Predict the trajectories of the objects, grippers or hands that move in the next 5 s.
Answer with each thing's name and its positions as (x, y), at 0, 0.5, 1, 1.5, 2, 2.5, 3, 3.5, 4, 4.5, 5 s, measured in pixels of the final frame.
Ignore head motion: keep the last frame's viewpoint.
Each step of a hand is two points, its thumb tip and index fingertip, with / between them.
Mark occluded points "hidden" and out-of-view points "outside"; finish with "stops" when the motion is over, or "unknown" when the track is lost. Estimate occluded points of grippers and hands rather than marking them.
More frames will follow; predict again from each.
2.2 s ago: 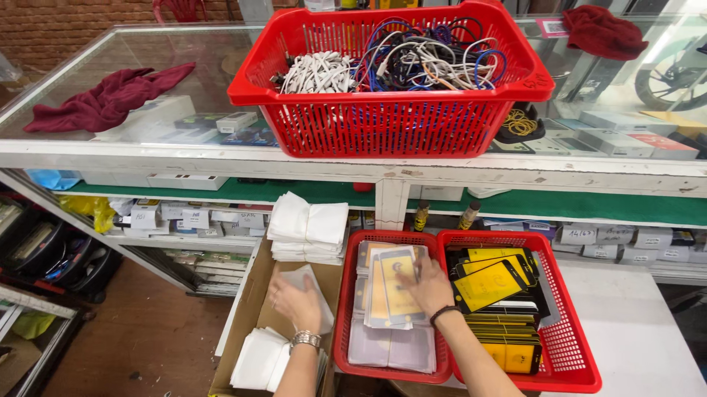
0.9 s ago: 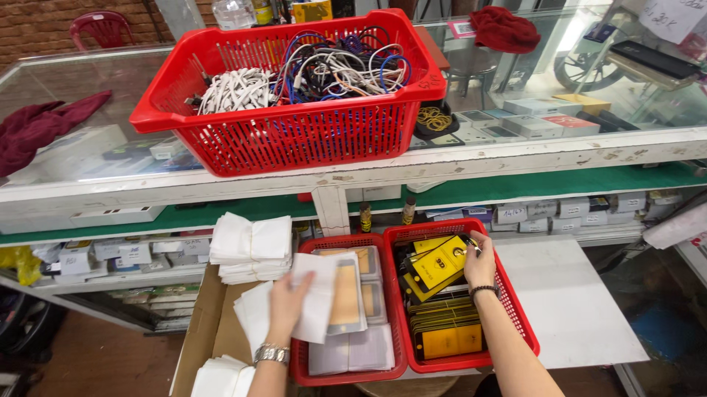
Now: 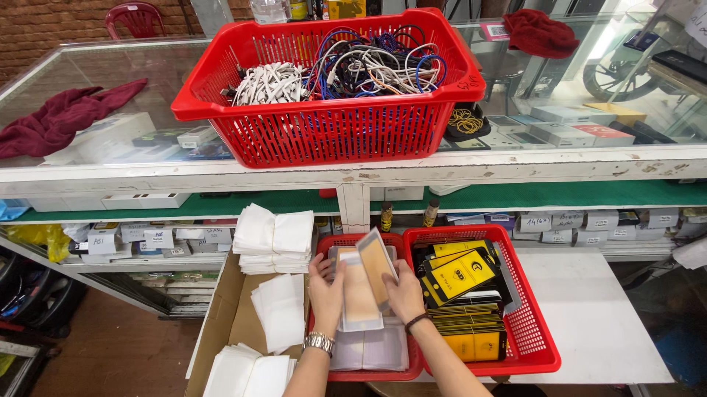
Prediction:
white translucent sleeve: (378, 269) (375, 287) (330, 289) (282, 309) (276, 313) (276, 313) (276, 313) (276, 313) hidden hidden hidden
yellow and black screen protector: (378, 271) (375, 279) (461, 266) (458, 275) (458, 275) (458, 275) (458, 275) hidden hidden hidden hidden
white translucent sleeve: (359, 293) (359, 293) (359, 293) (359, 293) (370, 273) (366, 276) (381, 292) (383, 302) (276, 316) stops
yellow and black screen protector: (359, 293) (359, 293) (359, 293) (359, 293) (370, 275) (366, 279) (380, 292) (424, 261) (457, 272) (454, 280) (454, 280)
white translucent sleeve: hidden hidden hidden hidden hidden hidden hidden (356, 278) (356, 278) (367, 273) (374, 271)
yellow and black screen protector: hidden hidden hidden hidden hidden hidden hidden (356, 279) (356, 279) (367, 275) (373, 269)
left hand: (343, 265)/(322, 256) (380, 273)/(382, 272) (330, 265)/(327, 267) (282, 282)/(246, 275) (344, 258)/(337, 257) (362, 249)/(366, 250) (392, 278)/(390, 284) (388, 282)/(384, 288) (272, 303)/(245, 301) (332, 271)/(319, 261) (369, 262)/(373, 264)
right hand: (382, 276)/(389, 268) (394, 264)/(395, 255) (486, 247)/(500, 241) (392, 278)/(399, 268) (378, 280)/(381, 278) (373, 294)/(370, 290) (403, 261)/(401, 261) (453, 247)/(456, 237) (437, 260)/(445, 240) (379, 279)/(387, 271) (382, 285)/(381, 280)

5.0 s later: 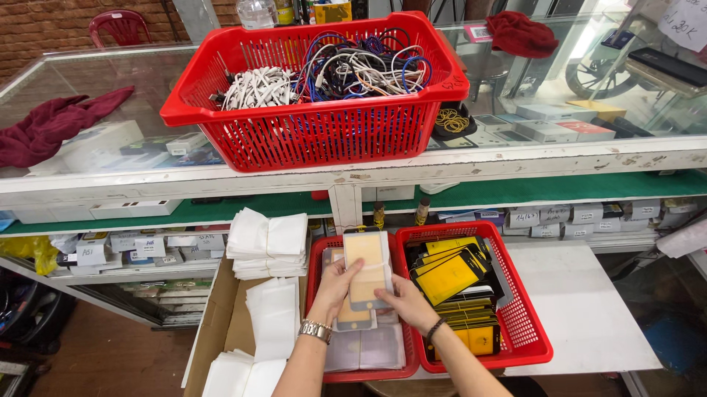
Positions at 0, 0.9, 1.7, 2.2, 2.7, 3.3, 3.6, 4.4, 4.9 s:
white translucent sleeve: (368, 270) (266, 318) (266, 321) (266, 321) (266, 321) (266, 321) (266, 321) hidden hidden
yellow and black screen protector: (367, 268) (448, 275) (453, 275) (453, 275) (453, 275) (453, 275) (453, 275) hidden hidden
white translucent sleeve: hidden (352, 290) (358, 287) (361, 265) (394, 253) (371, 275) (370, 311) (280, 309) (268, 320)
yellow and black screen protector: hidden (352, 291) (358, 288) (362, 268) (394, 253) (371, 268) (429, 244) (455, 269) (455, 269)
white translucent sleeve: hidden hidden hidden hidden (356, 277) (371, 312) (371, 312) (362, 291) (370, 272)
yellow and black screen protector: hidden hidden hidden hidden (356, 277) (371, 310) (371, 310) (363, 291) (371, 275)
left hand: (363, 263)/(367, 264) (262, 305)/(228, 305) (343, 279)/(335, 274) (347, 249)/(354, 242) (331, 254)/(335, 252) (372, 258)/(375, 256) (386, 292)/(388, 287) (269, 285)/(259, 297) (355, 264)/(337, 253)
right hand: (377, 284)/(376, 280) (448, 261)/(461, 238) (361, 293)/(378, 278) (376, 266)/(374, 270) (399, 258)/(401, 263) (387, 260)/(394, 253) (453, 226)/(452, 224) (360, 298)/(382, 274) (375, 276)/(379, 266)

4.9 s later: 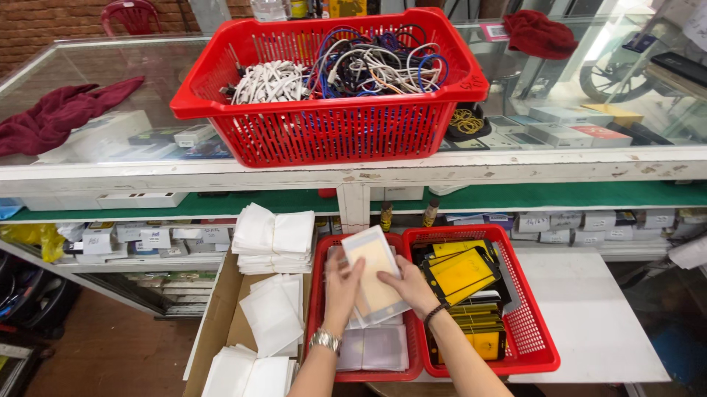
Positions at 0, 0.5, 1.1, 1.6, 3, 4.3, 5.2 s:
white translucent sleeve: (374, 272) (374, 291) (368, 308) (271, 314) (270, 315) hidden hidden
yellow and black screen protector: (376, 276) (374, 291) (407, 266) (455, 278) (464, 290) hidden hidden
white translucent sleeve: hidden hidden (362, 276) (362, 276) (373, 286) (273, 313) (273, 313)
yellow and black screen protector: hidden hidden (361, 277) (361, 277) (373, 287) (468, 278) (468, 278)
white translucent sleeve: hidden hidden hidden hidden (342, 261) (355, 269) (367, 297)
yellow and black screen protector: hidden hidden hidden hidden (342, 263) (355, 272) (367, 297)
left hand: (360, 264)/(342, 252) (389, 280)/(388, 277) (381, 288)/(379, 287) (270, 304)/(233, 299) (381, 272)/(382, 274) (352, 283)/(339, 270) (380, 284)/(378, 287)
right hand: (380, 276)/(384, 267) (394, 265)/(392, 261) (438, 242)/(436, 241) (433, 253)/(439, 238) (391, 253)/(390, 244) (355, 286)/(366, 275) (386, 265)/(382, 263)

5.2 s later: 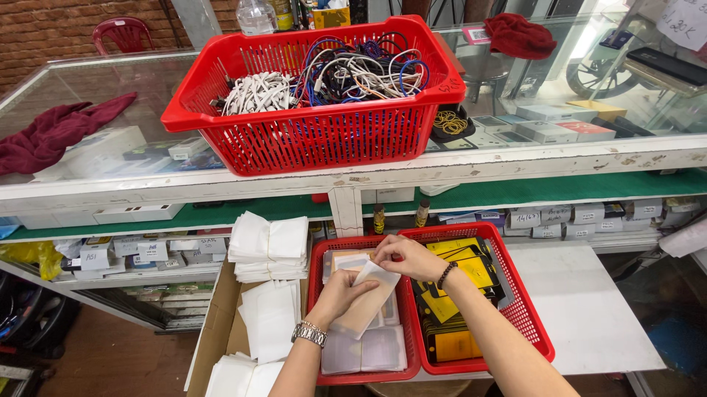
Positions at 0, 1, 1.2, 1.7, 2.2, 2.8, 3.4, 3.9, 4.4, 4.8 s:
white translucent sleeve: (363, 299) (271, 314) (270, 320) (270, 320) (270, 320) (270, 320) hidden hidden hidden hidden
yellow and black screen protector: (363, 299) (454, 265) (456, 258) (456, 258) (456, 258) (456, 258) hidden hidden hidden hidden
white translucent sleeve: (350, 265) (350, 265) (356, 291) (353, 281) (358, 293) (367, 305) (285, 310) (271, 319) stops
yellow and black screen protector: (350, 267) (350, 267) (356, 292) (353, 284) (358, 295) (367, 305) (455, 260) (446, 260) stops
white translucent sleeve: hidden hidden hidden hidden hidden (356, 278) (356, 278) (351, 285) (348, 295) (354, 296)
yellow and black screen protector: hidden hidden hidden hidden hidden (355, 279) (355, 279) (352, 287) (349, 295) (355, 296)
left hand: (377, 285)/(375, 289) (269, 297)/(240, 294) (312, 279)/(307, 270) (345, 263)/(341, 258) (373, 280)/(371, 285) (382, 294)/(378, 292) (289, 287)/(259, 289) (351, 285)/(340, 274) (362, 276)/(365, 277) (375, 283)/(373, 285)
right hand: (382, 266)/(377, 264) (432, 255)/(443, 231) (363, 287)/(384, 265) (372, 273)/(374, 274) (377, 259)/(373, 258) (382, 275)/(382, 276) (455, 262)/(472, 235) (357, 290)/(373, 270) (376, 248)/(372, 242) (370, 271)/(369, 265)

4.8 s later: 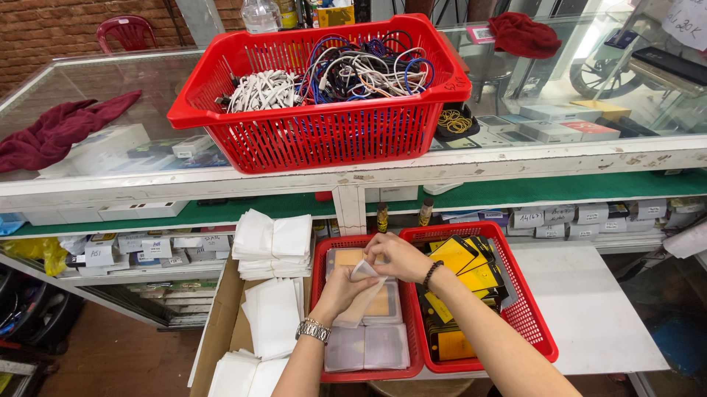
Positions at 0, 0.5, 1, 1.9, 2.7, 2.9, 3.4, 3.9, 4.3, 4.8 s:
white translucent sleeve: (358, 293) (363, 308) (282, 312) (273, 314) stops
yellow and black screen protector: (358, 293) (450, 264) (457, 266) hidden hidden hidden hidden hidden hidden hidden
stack of yellow and black screen protectors: (460, 276) (460, 276) (460, 276) (458, 269) (455, 256) (453, 254) (456, 270) (451, 245) (452, 251) (445, 243)
left hand: (377, 281)/(376, 284) (360, 281)/(356, 274) (272, 294)/(252, 290) (447, 279)/(426, 246) (445, 289)/(420, 239) (444, 286)/(418, 242) (449, 280)/(437, 263) (436, 258)/(424, 232) (471, 246)/(413, 222) (464, 243)/(422, 224)
right hand: (373, 269)/(372, 264) (469, 241)/(480, 228) (388, 261)/(386, 256) (479, 283)/(469, 284) (462, 252)/(457, 255) (455, 251)/(452, 253) (453, 257)/(448, 249) (444, 253)/(454, 226) (439, 255)/(430, 240) (417, 265)/(440, 243)

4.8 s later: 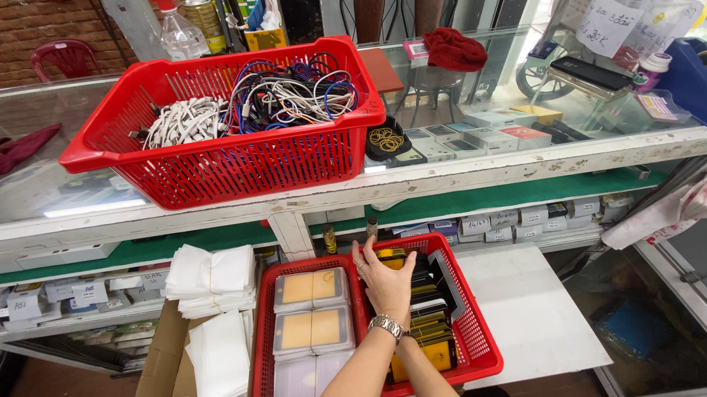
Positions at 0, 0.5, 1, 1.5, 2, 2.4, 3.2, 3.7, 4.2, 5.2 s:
stack of yellow and black screen protectors: (389, 261) (381, 259) (351, 290) (361, 300) (366, 298) (359, 302) (358, 296) (353, 303) (352, 297) (356, 302)
left hand: (414, 257)/(373, 240) (366, 237)/(355, 245) (352, 292)/(365, 280) (354, 295)/(359, 284) (340, 290)/(351, 286) (344, 291)/(347, 285) (329, 285)/(342, 283) (338, 288)/(340, 285) (333, 288)/(336, 286) (333, 282)/(337, 277)
right hand: (374, 282)/(397, 256) (395, 286)/(401, 242) (359, 293)/(389, 262) (384, 285)/(381, 280) (391, 284)/(387, 279) (387, 288)/(380, 284) (384, 286)/(377, 281) (378, 289)/(370, 286) (382, 284)/(373, 282) (371, 284)/(362, 280)

